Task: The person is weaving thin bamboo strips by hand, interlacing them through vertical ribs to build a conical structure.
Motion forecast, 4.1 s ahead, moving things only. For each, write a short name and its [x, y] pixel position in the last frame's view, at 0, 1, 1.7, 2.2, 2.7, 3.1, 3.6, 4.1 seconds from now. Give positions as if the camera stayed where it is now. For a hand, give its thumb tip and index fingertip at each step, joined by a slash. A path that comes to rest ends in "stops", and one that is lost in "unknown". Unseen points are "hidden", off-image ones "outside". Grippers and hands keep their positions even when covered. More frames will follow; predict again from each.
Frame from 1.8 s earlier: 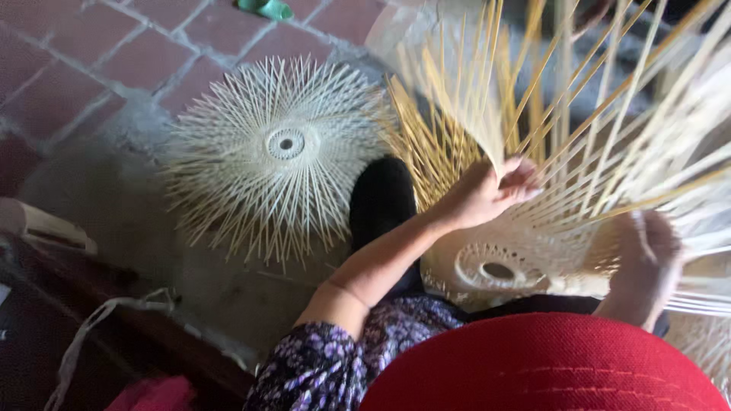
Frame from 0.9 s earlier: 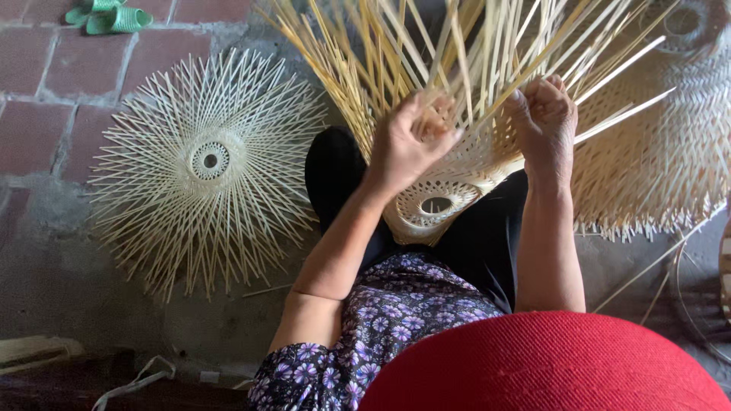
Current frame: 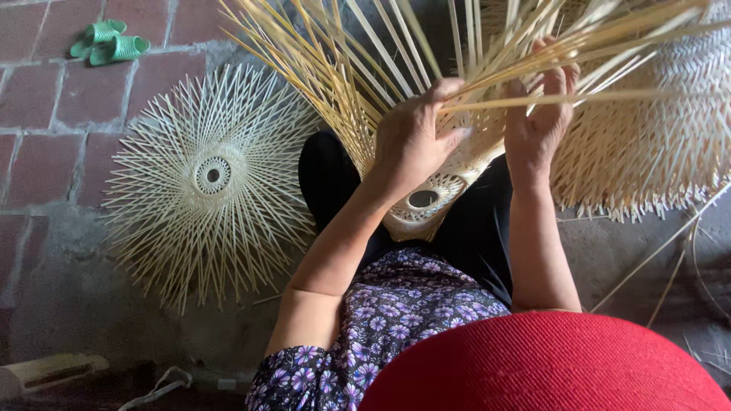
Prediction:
partly woven bamboo cone with long loose strips: [451, 128] [454, 122] [436, 120] stops
left hand: [467, 127]/[456, 92] [448, 120]/[441, 105] [428, 139]/[421, 127] [432, 150]/[417, 118] [428, 128]/[418, 89] [417, 130]/[383, 103] [422, 150]/[403, 116] [418, 133]/[409, 115]
right hand: [509, 76]/[528, 52] [490, 86]/[496, 98] [455, 81]/[452, 63] [422, 114]/[431, 99] [457, 80]/[465, 52] [444, 80]/[449, 75] [432, 119]/[431, 108] [453, 54]/[447, 52]

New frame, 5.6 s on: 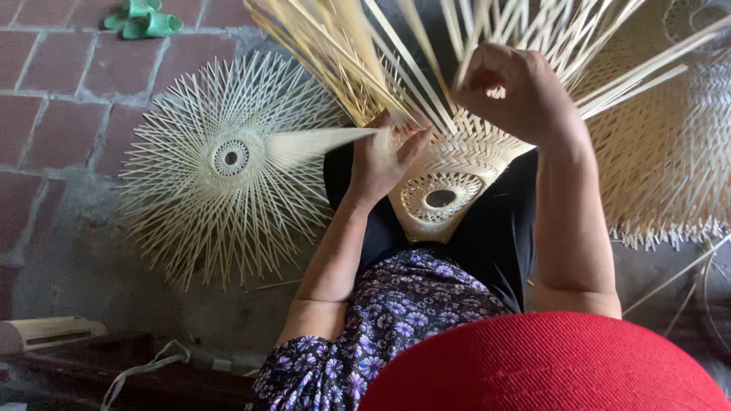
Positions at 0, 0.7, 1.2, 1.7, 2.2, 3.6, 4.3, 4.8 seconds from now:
partly woven bamboo cone with long loose strips: [455, 126] [457, 127] [448, 121] [443, 127] [447, 127] [446, 128] [439, 127] [449, 121]
left hand: [428, 134]/[417, 117] [448, 121]/[432, 98] [413, 117]/[365, 78] [404, 129]/[388, 117] [443, 131]/[436, 117] [391, 148]/[410, 133] [397, 137]/[406, 137] [411, 166]/[415, 114]
right hand: [447, 93]/[459, 88] [500, 129]/[488, 97] [471, 70]/[459, 74] [458, 69]/[456, 63] [446, 89]/[450, 77] [433, 83]/[439, 61] [433, 115]/[433, 101] [450, 61]/[442, 60]

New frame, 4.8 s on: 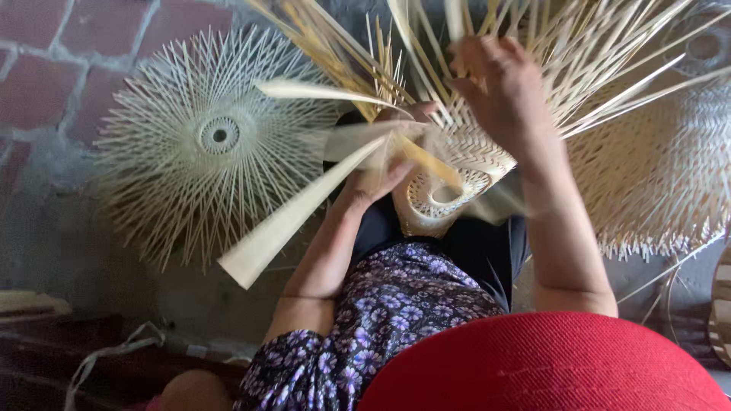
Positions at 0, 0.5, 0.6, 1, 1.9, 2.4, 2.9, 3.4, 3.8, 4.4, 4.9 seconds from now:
partly woven bamboo cone with long loose strips: [460, 123] [448, 118] [456, 94] [487, 118] [469, 89] [476, 104] [451, 102] [488, 133] [490, 131] [483, 131] [480, 127]
left hand: [421, 165]/[428, 114] [391, 129]/[380, 135] [403, 101]/[393, 106] [461, 114]/[452, 111] [502, 144]/[501, 132] [474, 137]/[470, 117] [487, 126]/[485, 86] [498, 147]/[489, 113] [502, 124]/[497, 113] [475, 151]/[476, 109] [479, 150]/[480, 147]
right hand: [466, 64]/[457, 63] [454, 73]/[455, 79] [492, 49]/[488, 66] [560, 103]/[548, 97] [464, 85]/[459, 84] [495, 62]/[491, 66] [518, 41]/[511, 26] [503, 130]/[512, 114] [572, 146]/[554, 134] [510, 100]/[514, 96] [468, 131]/[484, 118]

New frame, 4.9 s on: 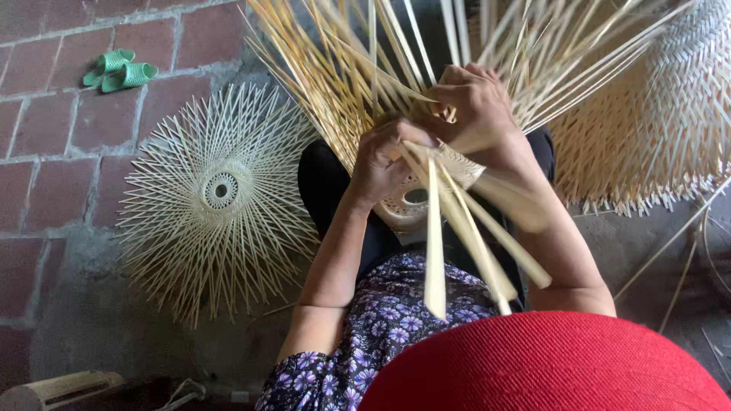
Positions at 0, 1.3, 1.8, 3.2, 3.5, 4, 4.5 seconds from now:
partly woven bamboo cone with long loose strips: [432, 128] [429, 127] [426, 126] [412, 128] [412, 132] [410, 125] [414, 125]
left hand: [434, 150]/[431, 149] [425, 147]/[425, 147] [432, 115]/[418, 95] [418, 137]/[412, 130] [410, 166]/[402, 132] [419, 108]/[407, 91] [406, 141]/[393, 121]
right hand: [424, 134]/[437, 117] [414, 120]/[415, 97] [467, 142]/[458, 120] [418, 90]/[418, 78] [393, 133]/[408, 117] [442, 139]/[437, 119] [428, 91]/[436, 85]

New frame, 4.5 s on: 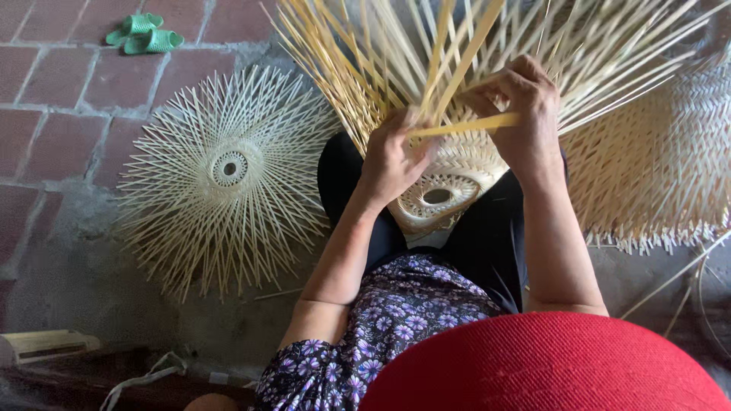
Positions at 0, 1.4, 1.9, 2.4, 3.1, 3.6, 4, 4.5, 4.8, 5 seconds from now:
partly woven bamboo cone with long loose strips: [451, 126] [445, 130] [444, 125] [474, 113] [466, 137] [465, 136] [458, 127] stops
left hand: [440, 140]/[432, 118] [454, 122]/[440, 101] [400, 125]/[369, 86] [417, 88]/[413, 96] [467, 134]/[455, 132] [502, 147]/[503, 125] [489, 148]/[480, 138] [492, 114]/[483, 100] [482, 143]/[473, 119] [489, 145]/[482, 129]
right hand: [469, 94]/[479, 89] [485, 157]/[475, 145] [450, 91]/[454, 83] [549, 64]/[552, 76] [532, 97]/[540, 93] [524, 89]/[529, 91] [476, 110]/[479, 95] [521, 154]/[523, 136] [526, 82]/[534, 62] [505, 84]/[531, 65]

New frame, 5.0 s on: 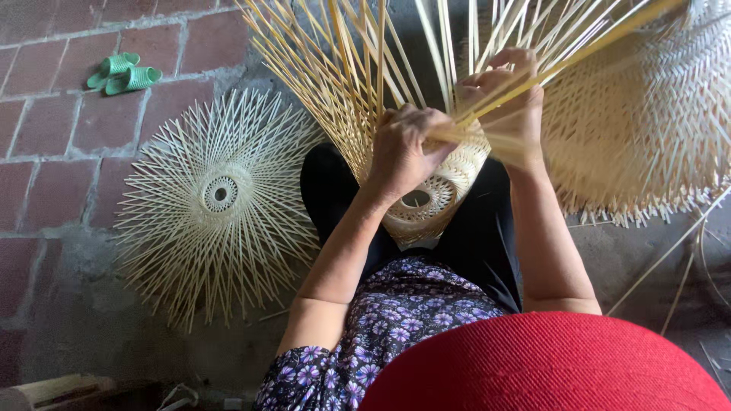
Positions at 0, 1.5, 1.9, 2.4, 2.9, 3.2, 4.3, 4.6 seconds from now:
left hand: [463, 144]/[453, 129] [444, 123]/[441, 119] [434, 132]/[417, 98] [410, 141]/[407, 126] [415, 152]/[409, 126] [412, 150]/[411, 142] [392, 121]/[370, 122] [425, 136]/[394, 107]
right hand: [469, 82]/[493, 60] [535, 130]/[491, 107] [472, 101]/[474, 73] [438, 108]/[450, 106] [422, 123]/[428, 110] [446, 124]/[448, 116] [453, 80]/[453, 83] [464, 67]/[460, 67]

